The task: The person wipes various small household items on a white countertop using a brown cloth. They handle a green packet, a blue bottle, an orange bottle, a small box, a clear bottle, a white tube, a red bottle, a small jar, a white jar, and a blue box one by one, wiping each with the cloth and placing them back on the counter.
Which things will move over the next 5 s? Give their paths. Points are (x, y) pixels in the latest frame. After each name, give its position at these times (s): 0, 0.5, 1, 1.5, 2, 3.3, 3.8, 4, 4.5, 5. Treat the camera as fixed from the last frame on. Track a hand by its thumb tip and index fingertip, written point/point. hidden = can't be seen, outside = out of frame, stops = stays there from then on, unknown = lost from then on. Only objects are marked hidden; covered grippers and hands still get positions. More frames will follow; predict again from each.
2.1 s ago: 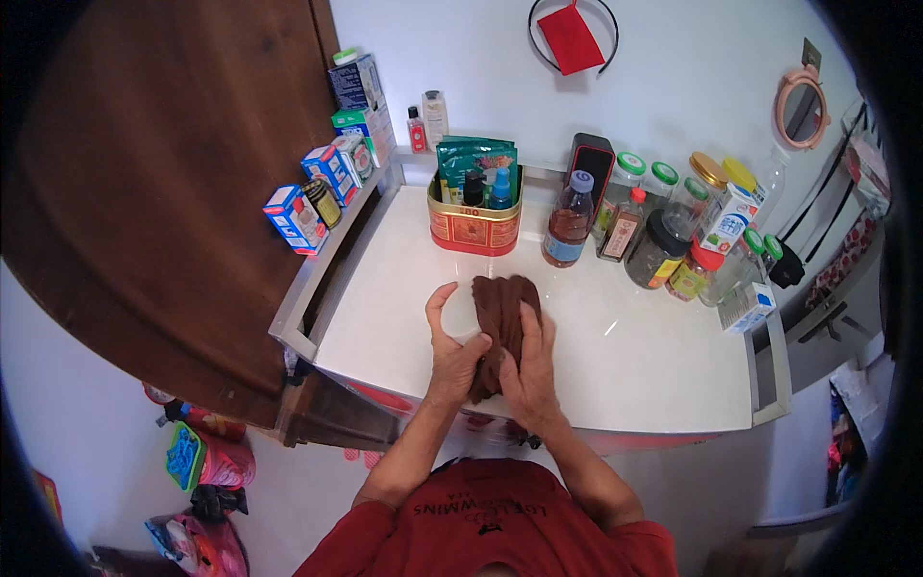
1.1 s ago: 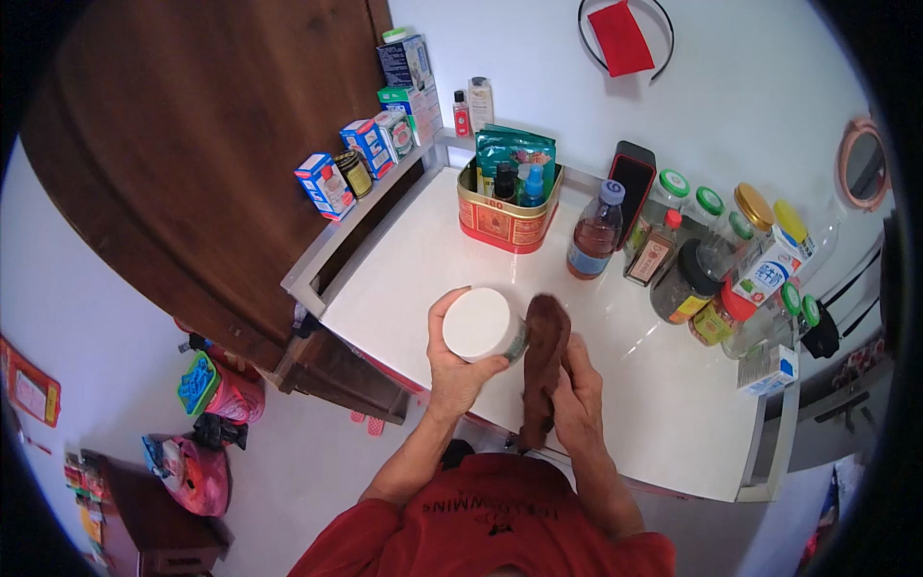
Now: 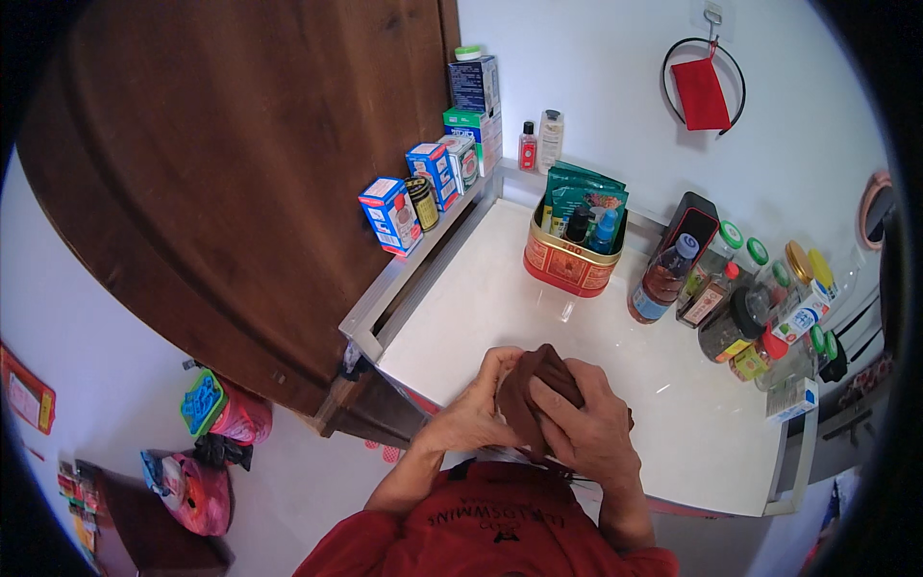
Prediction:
brown cloth: (537, 392) (574, 375) (539, 411) (560, 380) (581, 405) (564, 408) (564, 352) (541, 350) (535, 339) (535, 418)
white jar: (503, 392) (528, 373) (513, 345) (536, 336) (575, 324) (585, 306) stops
blue and white box: (389, 216) (389, 216) (389, 216) (389, 216) (389, 216) (410, 241) (518, 334) (515, 332) (507, 328) (484, 342)
left hand: (531, 440)/(528, 353) (539, 407)/(508, 317) (511, 351)/(500, 312) (537, 338)/(530, 312) (583, 332)/(558, 300) (434, 255)/(390, 241) (534, 357)/(505, 310) (532, 370)/(519, 325) (527, 365)/(507, 305) (447, 326)/(476, 299)
right hand: (546, 414)/(538, 383) (564, 356)/(545, 345) (538, 405)/(519, 399) (567, 386)/(575, 360) (585, 410)/(594, 383) (574, 416)/(578, 390) (577, 375)/(574, 342) (560, 351)/(558, 325) (552, 358)/(560, 329) (547, 413)/(538, 396)

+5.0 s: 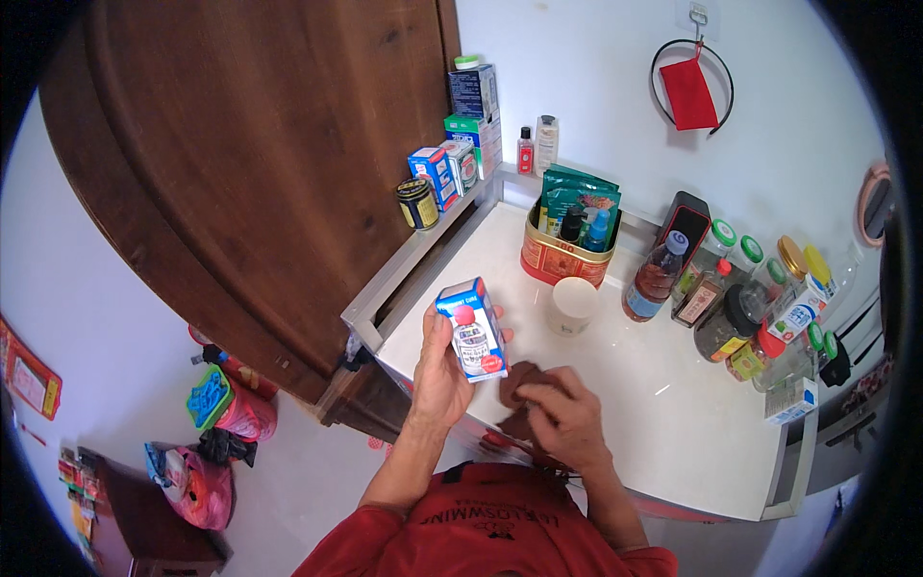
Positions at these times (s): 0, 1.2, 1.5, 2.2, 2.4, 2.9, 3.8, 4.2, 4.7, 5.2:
brown cloth: (522, 407) (503, 371) (490, 402) (502, 406) (506, 415) (535, 343) (551, 416) (631, 416) (621, 425) (618, 422)
blue and white box: (472, 330) (467, 348) (436, 337) (461, 334) (471, 338) (490, 324) (519, 356) (603, 352) (619, 340) (619, 340)
left hand: (438, 316)/(467, 292) (464, 346)/(470, 295) (410, 333)/(444, 283) (452, 349)/(470, 284) (477, 346)/(464, 289) (489, 314)/(476, 282) (543, 379)/(514, 320) (622, 377)/(598, 327) (629, 355)/(593, 305) (440, 217)/(402, 185)
right hand: (535, 403)/(525, 386) (502, 378)/(503, 343) (510, 397)/(502, 377) (507, 366)/(492, 352) (514, 367)/(489, 363) (535, 369)/(542, 327) (565, 412)/(566, 381) (641, 423)/(649, 396) (624, 437)/(632, 408) (625, 432)/(632, 405)

